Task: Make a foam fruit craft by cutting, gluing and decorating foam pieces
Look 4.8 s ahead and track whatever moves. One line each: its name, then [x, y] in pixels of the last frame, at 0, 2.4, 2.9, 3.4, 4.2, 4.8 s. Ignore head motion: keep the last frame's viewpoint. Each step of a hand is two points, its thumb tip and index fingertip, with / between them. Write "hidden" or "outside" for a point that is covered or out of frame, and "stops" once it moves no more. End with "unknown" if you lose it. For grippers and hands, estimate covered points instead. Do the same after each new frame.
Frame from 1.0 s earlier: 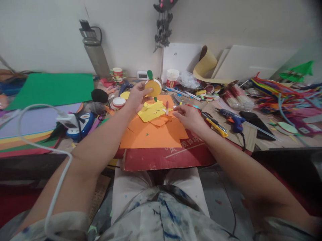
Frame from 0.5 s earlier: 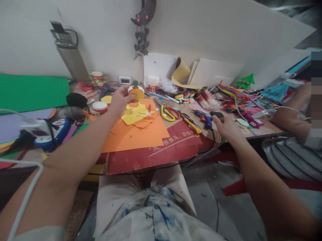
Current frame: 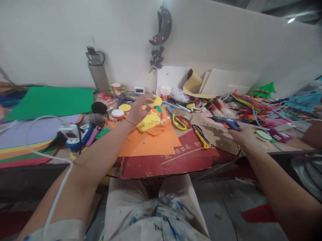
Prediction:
round yellow foam fruit craft with green leaf: [155, 102] [151, 103] [149, 101] [148, 101] [150, 102] [157, 107]
blue hot glue gun: [229, 124] [179, 105] [198, 100] [206, 112] [218, 129] [218, 129]
left hand: [155, 105]/[153, 103] [151, 107]/[149, 105] [149, 105]/[147, 101] [147, 105]/[147, 100] [150, 105]/[149, 100] [157, 110]/[154, 107]
right hand: [226, 130]/[229, 132] [175, 113]/[173, 109] [194, 106]/[193, 104] unknown

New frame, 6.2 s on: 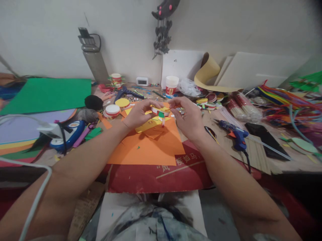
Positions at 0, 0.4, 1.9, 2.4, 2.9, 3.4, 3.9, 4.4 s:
right hand: [173, 109]/[167, 104] [170, 112]/[165, 105] [169, 109]/[170, 101] [169, 107]/[168, 112] [169, 107]/[168, 113] [168, 107]/[168, 114] [169, 103]/[170, 111] [173, 102]/[167, 111]

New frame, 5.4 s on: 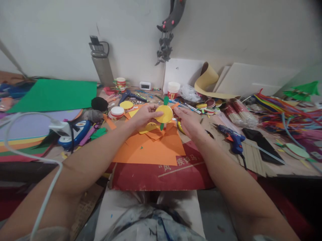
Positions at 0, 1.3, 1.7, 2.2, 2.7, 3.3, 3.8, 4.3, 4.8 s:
round yellow foam fruit craft with green leaf: [164, 114] [164, 114] [158, 105] [154, 104] [157, 106] stops
small orange foam petal: [175, 106] [175, 106] [167, 96] [164, 97] [168, 99] [168, 103] stops
left hand: [166, 114]/[162, 111] [166, 114]/[163, 111] [161, 106]/[156, 104] [156, 103]/[153, 102] [159, 106]/[155, 104] [161, 109]/[155, 103] [159, 107]/[155, 105] stops
right hand: [172, 106]/[170, 113] [168, 110]/[171, 115] [171, 110]/[172, 111] [163, 133]/[163, 133] [165, 130]/[164, 132] [162, 133]/[161, 133] [165, 126]/[163, 129] [164, 126]/[162, 127] [162, 127]/[161, 128]

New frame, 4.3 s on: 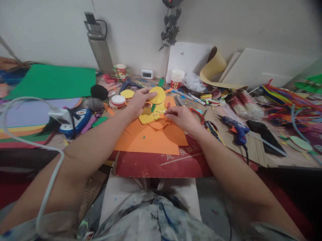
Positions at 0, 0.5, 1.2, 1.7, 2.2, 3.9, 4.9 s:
round yellow foam fruit craft with green leaf: [157, 95] [157, 96] [157, 94] [159, 95] [163, 96] [165, 99] [158, 92]
blue hot glue gun: [237, 128] [237, 128] [237, 127] [236, 126] [230, 108] hidden [236, 114]
left hand: [159, 94]/[155, 93] [159, 94]/[156, 94] [159, 94]/[156, 90] [159, 100]/[163, 95] [158, 101]/[162, 98] [159, 100]/[165, 99] [157, 96]/[155, 89]
right hand: [166, 116]/[164, 117] [164, 117]/[163, 118] [203, 107]/[204, 107] [233, 134]/[237, 137] [213, 120]/[215, 108] unknown

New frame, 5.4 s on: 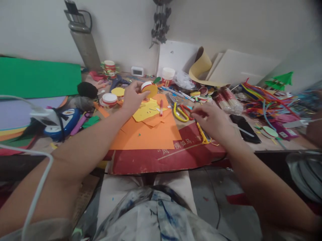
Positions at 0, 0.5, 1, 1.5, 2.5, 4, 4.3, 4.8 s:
round yellow foam fruit craft with green leaf: [149, 89] [147, 89] [150, 92] [155, 94] [159, 100] [162, 102] [162, 104] [162, 105]
small orange foam petal: hidden [157, 125] [158, 119] [184, 78] [165, 92] [163, 87] [164, 89] [163, 90]
left hand: [150, 93]/[146, 88] [148, 93]/[144, 88] [149, 95]/[145, 90] [151, 97]/[153, 93] [156, 102]/[159, 98] [162, 104]/[160, 95] stops
right hand: [192, 115]/[191, 116] [158, 122]/[155, 122] [157, 119]/[156, 120] [178, 82]/[181, 82] [166, 96]/[165, 95] [184, 78]/[174, 85] [183, 79]/[168, 89] [178, 83]/[166, 91]

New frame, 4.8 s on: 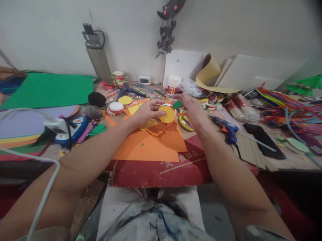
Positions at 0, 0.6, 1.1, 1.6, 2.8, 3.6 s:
round yellow foam fruit craft with green leaf: [167, 113] [167, 112] [163, 105] stops
small orange foam petal: [168, 98] [167, 97] [155, 94] stops
left hand: [166, 115]/[166, 105] [168, 114]/[165, 106] [165, 105]/[159, 103] [165, 100]/[161, 102] stops
right hand: [183, 92]/[171, 100] [182, 91]/[172, 99] [180, 92]/[177, 101] [166, 105]/[169, 110] stops

